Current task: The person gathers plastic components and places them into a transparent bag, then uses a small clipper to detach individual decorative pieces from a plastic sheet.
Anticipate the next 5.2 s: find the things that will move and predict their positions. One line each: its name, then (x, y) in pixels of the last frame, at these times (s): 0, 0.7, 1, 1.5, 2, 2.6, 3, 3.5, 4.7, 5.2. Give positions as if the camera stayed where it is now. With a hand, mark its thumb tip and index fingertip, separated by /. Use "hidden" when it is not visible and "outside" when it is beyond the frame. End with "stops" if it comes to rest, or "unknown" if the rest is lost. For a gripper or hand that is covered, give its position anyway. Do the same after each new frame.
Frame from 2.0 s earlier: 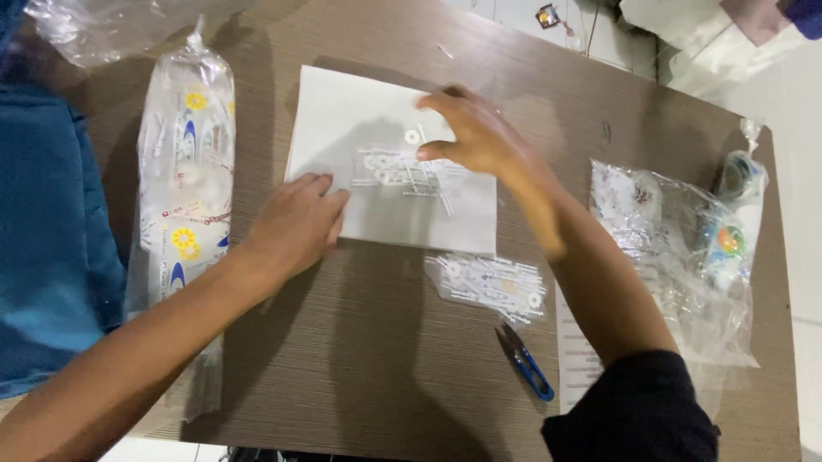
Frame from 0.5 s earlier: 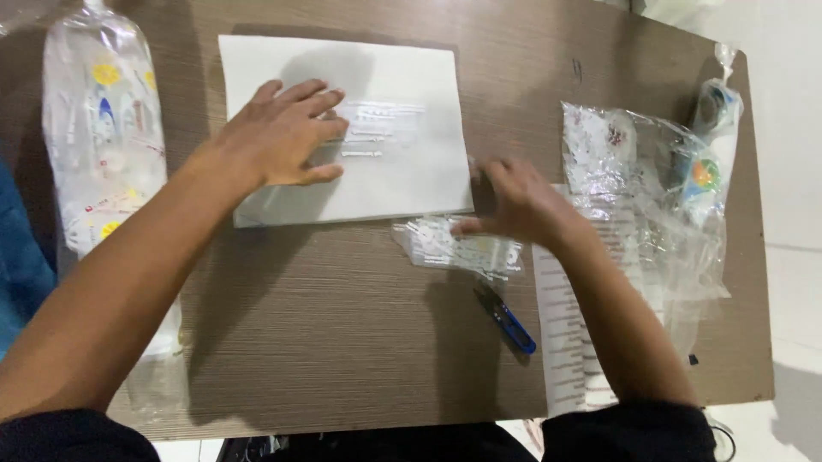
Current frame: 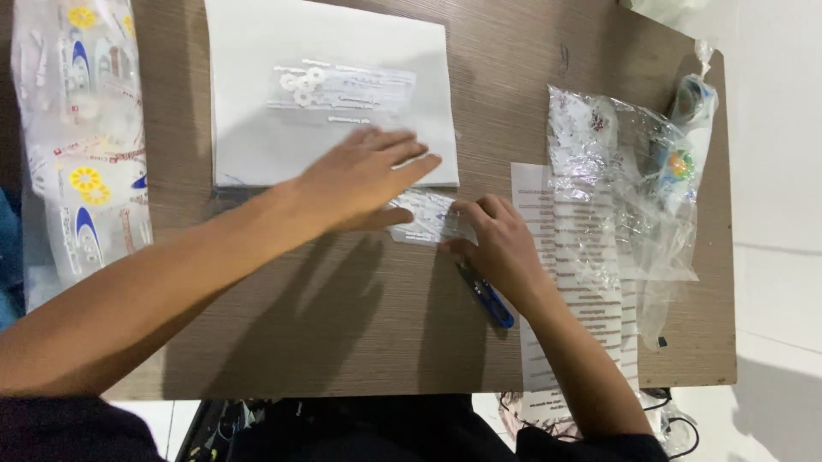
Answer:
stack of white sheets: (331, 100) (331, 100) (331, 100) (331, 100) (331, 100) (331, 100) (331, 100) (331, 100) (336, 115) (476, 55)
bunch of white-printed clear labels: (428, 219) (445, 232) (446, 236) (386, 94) (374, 98) (355, 99) (355, 99) (355, 99) hidden hidden
bunch of white-printed clear labels: hidden hidden hidden (448, 230) (448, 230) (452, 235) (439, 234) (439, 207) (480, 60) (480, 60)
left hand: (413, 219)/(434, 165) (414, 241)/(451, 185) (416, 231)/(438, 207) (361, 106)/(374, 65) (347, 115)/(346, 54) (424, 245)/(451, 202) (425, 243)/(438, 215) (421, 217)/(429, 192) (292, 103)/(247, 84) (434, 44)/outside
right hand: (450, 246)/(454, 204) (455, 241)/(460, 193) (451, 234)/(453, 203) (395, 107)/(397, 66) (399, 139)/(411, 90) (456, 262)/(465, 201) (458, 258)/(462, 215) (448, 225)/(440, 195) (426, 129)/(435, 123) (574, 79)/(592, 73)

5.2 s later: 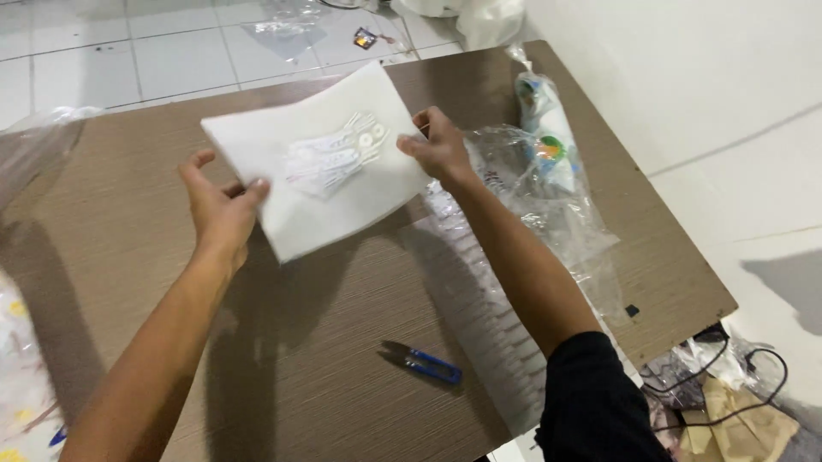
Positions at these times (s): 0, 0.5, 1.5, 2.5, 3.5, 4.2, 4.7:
clear plastic bag of decals: (520, 212) (520, 212) (520, 212) (523, 200) (558, 251) (550, 268) (552, 268)
plastic sleeve with orange and green logo: (548, 141) (556, 141) (586, 174) (594, 179) stops
left hand: (262, 184)/(214, 158) (274, 172)/(237, 141) (443, 247)/(430, 203) (513, 270)/(515, 269) (614, 343)/(618, 350) (453, 271)/(465, 239) (451, 265)/(468, 236)
right hand: (399, 142)/(413, 128) (610, 190)/(616, 193) (656, 229)/(661, 254) (538, 296)/(523, 266) (513, 244)/(521, 208) (482, 274)/(489, 217) (513, 260)/(511, 237)

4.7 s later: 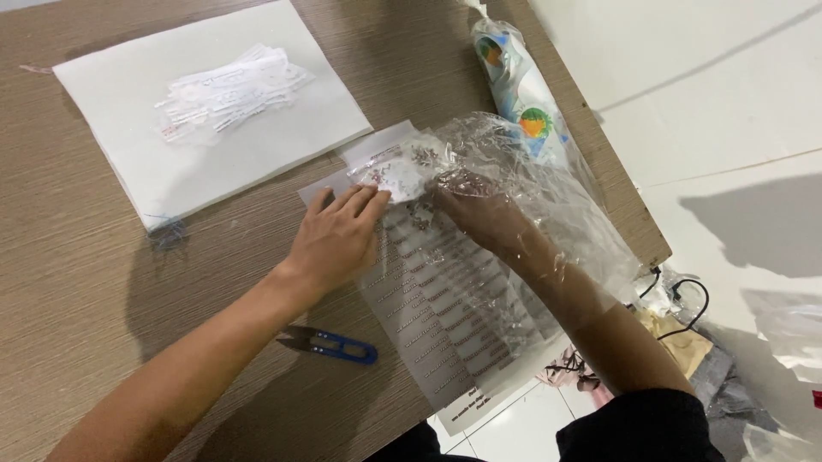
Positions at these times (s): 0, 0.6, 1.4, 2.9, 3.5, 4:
clear plastic bag of decals: (478, 231) (481, 231) (484, 231) (364, 266) stops
clear film piece with red and silver decal: hidden hidden hidden (425, 279) (402, 289) (402, 288)
left hand: (366, 231)/(386, 195) (365, 220)/(387, 183) (354, 196)/(347, 189) (223, 259)/(244, 215) (322, 338)/(319, 311) (338, 299)/(341, 280)
right hand: (440, 220)/(439, 193) (387, 232)/(413, 161) (404, 191)/(417, 188) (431, 255)/(439, 234) (413, 269)/(413, 265) (421, 272)/(414, 276)

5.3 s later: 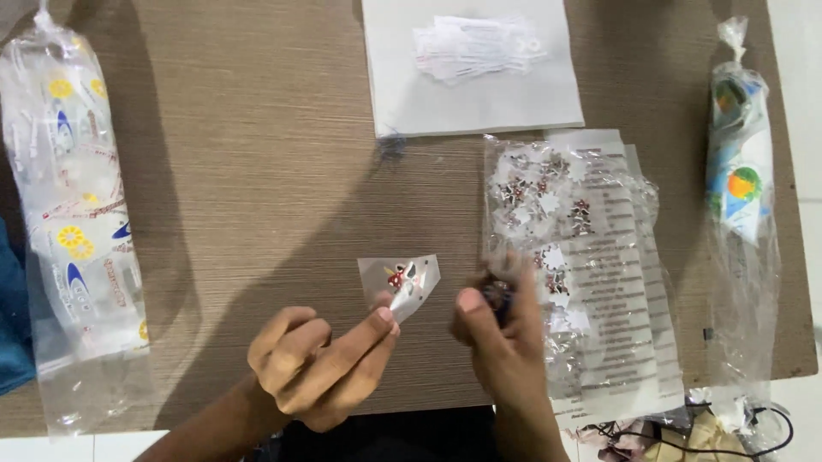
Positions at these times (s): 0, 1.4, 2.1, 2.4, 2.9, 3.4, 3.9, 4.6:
blue thread snips: (497, 295) (436, 307) (431, 301) stops
clear film piece with red and silver decal: (399, 281) (394, 286) (395, 287) (393, 287) (392, 286) (391, 290) (393, 292) (396, 299)
left hand: (382, 305)/(390, 328) (404, 297)/(410, 293) (403, 297)/(407, 291) (402, 296)/(407, 284) (404, 296)/(408, 286) (405, 298)/(410, 294) stops
right hand: (467, 297)/(473, 284) (448, 307)/(421, 326) (444, 304)/(421, 331) (442, 303)/(421, 331) (441, 302)/(424, 332) (442, 304)/(424, 333) stops

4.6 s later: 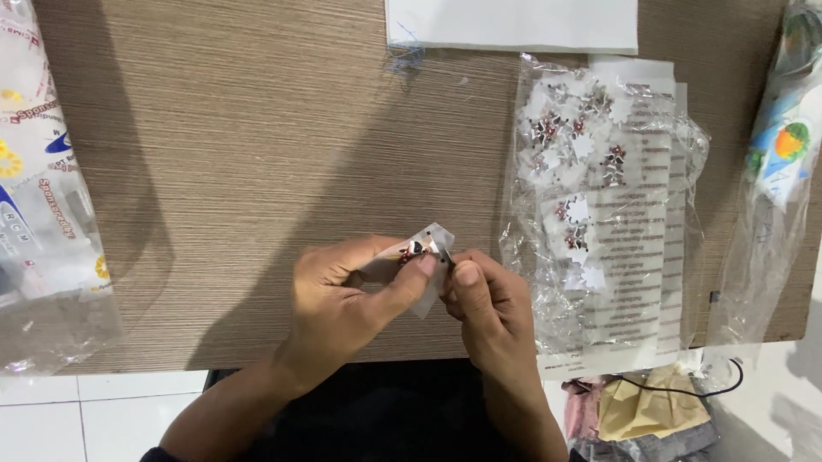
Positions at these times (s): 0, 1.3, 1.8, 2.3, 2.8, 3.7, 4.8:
stack of white sheets: (511, 23) (511, 23) (511, 23) (511, 23) (511, 23) (402, 9) (341, 68)
bunch of white-printed clear labels: outside outside outside outside outside outside (368, 40)
blue thread snips: (448, 262) (445, 261) (447, 259) (450, 255) (515, 269) (554, 270) (501, 214)
clear film piece with red and silver decal: (415, 258) (419, 261) (421, 262) (424, 266) (450, 265) (481, 248) (431, 202)
left hand: (432, 264)/(431, 249) (435, 268)/(434, 257) (438, 271)/(435, 260) (440, 274)/(439, 267) (444, 256)/(444, 228) (304, 129)/(307, 124) (361, 108)/(319, 15)
right hand: (467, 269)/(446, 299) (462, 263)/(446, 293) (461, 262)/(446, 295) (468, 260)/(456, 296) (472, 266)/(467, 277) (515, 256)/(505, 254) (462, 208)/(455, 222)

